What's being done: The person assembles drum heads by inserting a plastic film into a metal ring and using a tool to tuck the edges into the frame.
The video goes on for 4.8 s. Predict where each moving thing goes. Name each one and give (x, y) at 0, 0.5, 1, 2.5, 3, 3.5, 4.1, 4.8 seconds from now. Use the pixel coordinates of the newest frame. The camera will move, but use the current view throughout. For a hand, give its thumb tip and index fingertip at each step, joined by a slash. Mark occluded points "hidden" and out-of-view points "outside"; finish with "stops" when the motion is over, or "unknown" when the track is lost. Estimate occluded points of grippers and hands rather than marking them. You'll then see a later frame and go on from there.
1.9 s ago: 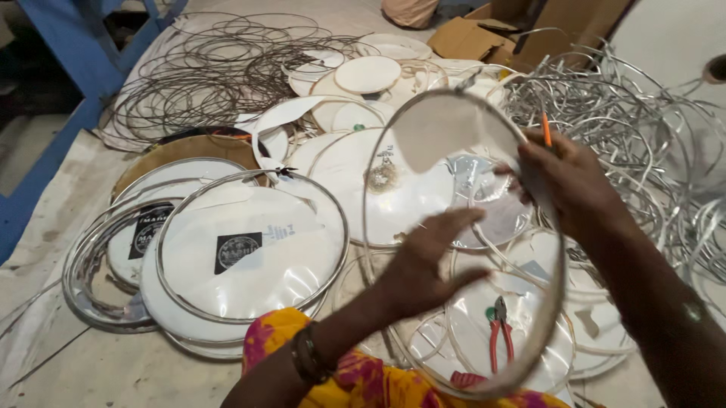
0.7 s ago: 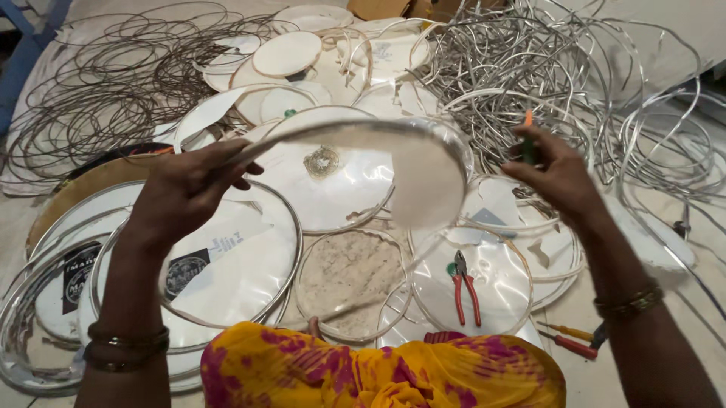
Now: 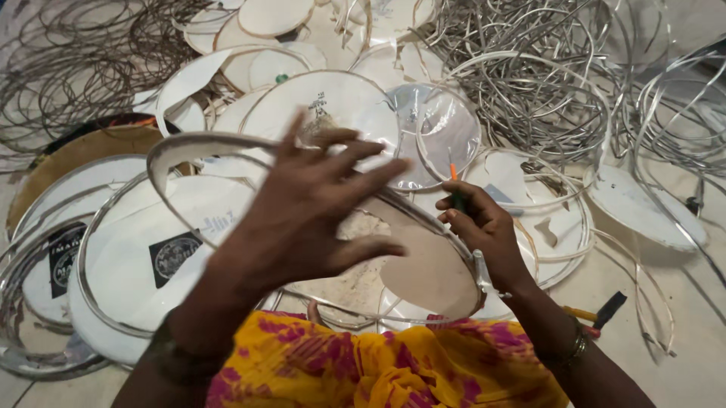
metal drum head ring with torn film: (318, 227) (317, 205) (322, 193) (322, 209) (325, 213) (324, 211) (329, 221) (325, 222)
green and orange screwdriver: (456, 187) (581, 198) (563, 203) (489, 223) (517, 227) (505, 243) (489, 240) (501, 253)
left hand: (400, 250)/(395, 168) (437, 197)/(398, 180) (456, 189)/(415, 178) (444, 230)/(400, 206) (444, 224)/(403, 200) (441, 222)/(400, 201) (440, 244)/(397, 220) (426, 229)/(384, 211)
right hand: (452, 215)/(447, 184) (578, 199)/(569, 190) (556, 208)/(590, 132) (480, 217)/(467, 178) (515, 234)/(528, 170) (492, 262)/(493, 219) (490, 242)/(482, 195) (491, 273)/(491, 242)

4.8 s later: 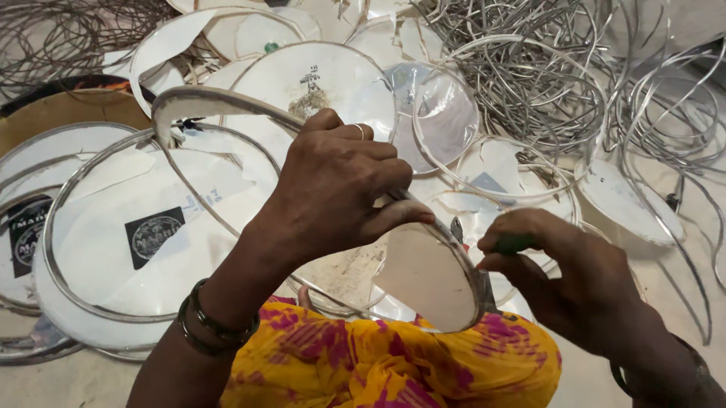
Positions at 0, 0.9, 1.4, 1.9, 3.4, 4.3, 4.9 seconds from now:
green and orange screwdriver: (505, 246) (496, 223) (513, 242) (482, 239) (497, 312) (504, 211) (466, 229)
left hand: (429, 220)/(383, 198) (429, 225)/(388, 198) (424, 221)/(380, 198) (439, 246)/(390, 211) (440, 220)/(394, 192) (421, 218)/(370, 189) (429, 243)/(384, 213)
right hand: (493, 266)/(496, 234) (497, 228)/(491, 182) (514, 259)/(523, 219) (481, 256)/(468, 200) (502, 310)/(485, 309) (504, 216)/(509, 154) (456, 231)/(439, 189)

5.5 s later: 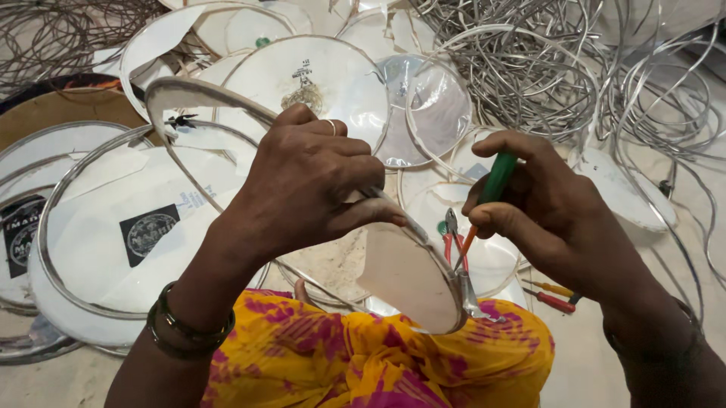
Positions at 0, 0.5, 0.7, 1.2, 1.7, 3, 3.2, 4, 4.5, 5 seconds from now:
green and orange screwdriver: (483, 209) (468, 223) (458, 233) (465, 227) (473, 257) (459, 224) (462, 235) (454, 231) (477, 221) (503, 211)
left hand: (401, 220)/(357, 193) (405, 224)/(360, 196) (413, 230)/(372, 200) (405, 232)/(369, 203) (390, 193)/(344, 171) (398, 215)/(359, 187) (404, 226)/(365, 196) (397, 224)/(363, 197) (402, 243)/(361, 210) (403, 231)/(359, 198)
right hand: (481, 216)/(481, 153) (459, 237)/(456, 172) (448, 241)/(435, 181) (456, 233)/(448, 182) (499, 287)/(501, 270) (445, 229)/(444, 182) (449, 239)/(449, 193) (451, 230)/(445, 186) (377, 255)/(361, 247) (507, 166)/(502, 151)

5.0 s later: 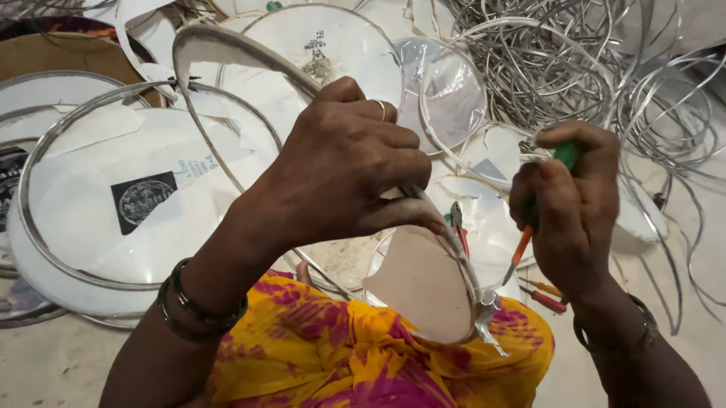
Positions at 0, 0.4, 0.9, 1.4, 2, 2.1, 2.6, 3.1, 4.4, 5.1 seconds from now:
metal drum head ring with torn film: (327, 184) (323, 185) (320, 188) (320, 179) (333, 189) (332, 186) (333, 182) (330, 182) (316, 185) (311, 179)
green and orange screwdriver: (538, 213) (527, 239) (520, 257) (511, 267) (451, 217) (469, 217) (493, 228) (542, 282) (519, 227) (465, 230)
left hand: (437, 225)/(393, 185) (438, 233)/(397, 187) (436, 235)/(395, 191) (433, 221)/(397, 184) (435, 236)/(403, 197) (435, 236)/(400, 196) (446, 218)/(409, 177) (439, 208)/(406, 171) (430, 225)/(388, 180) (415, 240)/(379, 195)
right hand: (550, 167)/(544, 150) (535, 210)/(544, 185) (529, 228)/(545, 201) (498, 253)/(502, 234) (444, 212)/(438, 203) (463, 201)/(452, 191) (481, 215)/(485, 187) (556, 255)/(576, 239) (534, 188)/(534, 165) (456, 221)/(455, 197)

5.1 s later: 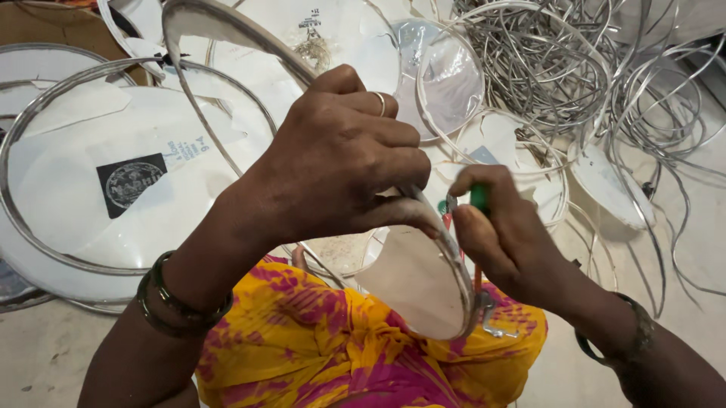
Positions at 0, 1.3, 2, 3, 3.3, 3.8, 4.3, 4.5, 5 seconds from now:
metal drum head ring with torn film: (320, 165) (335, 193) (322, 193) (246, 204) (299, 189) (379, 124) (312, 107) (310, 109) (307, 102)
green and orange screwdriver: (479, 221) (518, 268) (524, 297) (518, 316) (518, 318) (518, 318) hidden hidden hidden
red-handled pliers: (451, 219) (451, 219) (451, 219) (451, 219) (451, 219) (452, 218) (445, 222) (448, 215) (402, 241)
left hand: (425, 230)/(390, 183) (420, 227)/(393, 188) (408, 220)/(371, 176) (149, 92)/(110, 28) outside outside (296, 41)/outside (301, 28)/outside (292, 11)/outside
right hand: (465, 213)/(464, 188) (498, 255)/(513, 223) (538, 278)/(568, 260) (517, 317)/(527, 304) (521, 261)/(530, 251) (431, 223)/(443, 218) (433, 231)/(442, 232) (437, 215)/(442, 225) (401, 249)/(381, 238)

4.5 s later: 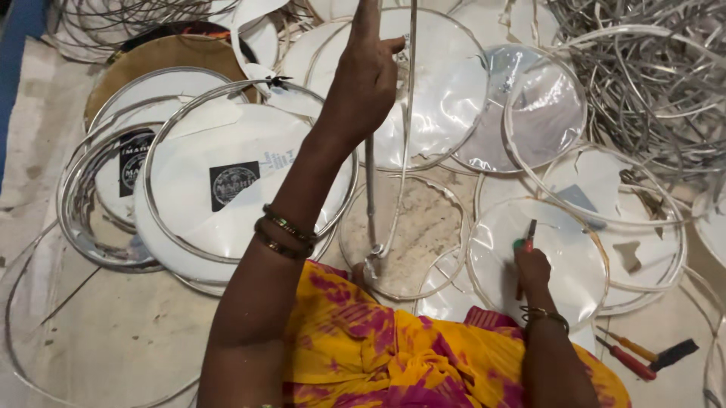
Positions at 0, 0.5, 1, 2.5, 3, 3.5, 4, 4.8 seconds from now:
metal drum head ring with torn film: (386, 130) (385, 123) (379, 128) (389, 146) (362, 140) (339, 131) (337, 129) (349, 124)
red-handled pliers: (528, 249) (463, 273) (418, 284) (410, 313) (406, 316) (382, 291) (376, 278) (386, 296)
left hand: (386, 55)/outside (380, 39)/outside (372, 47)/outside (385, 93)/(389, 18) (335, 66)/(314, 4) (303, 65)/(268, 6) (305, 71)/(271, 21) (325, 76)/(288, 16)
right hand: (517, 246)/(522, 258) (465, 280)/(445, 263) (448, 303)/(416, 281) (430, 346)/(412, 323) (437, 328)/(393, 314) (415, 301)/(361, 296) (405, 299)/(368, 298) (410, 318)/(383, 312)

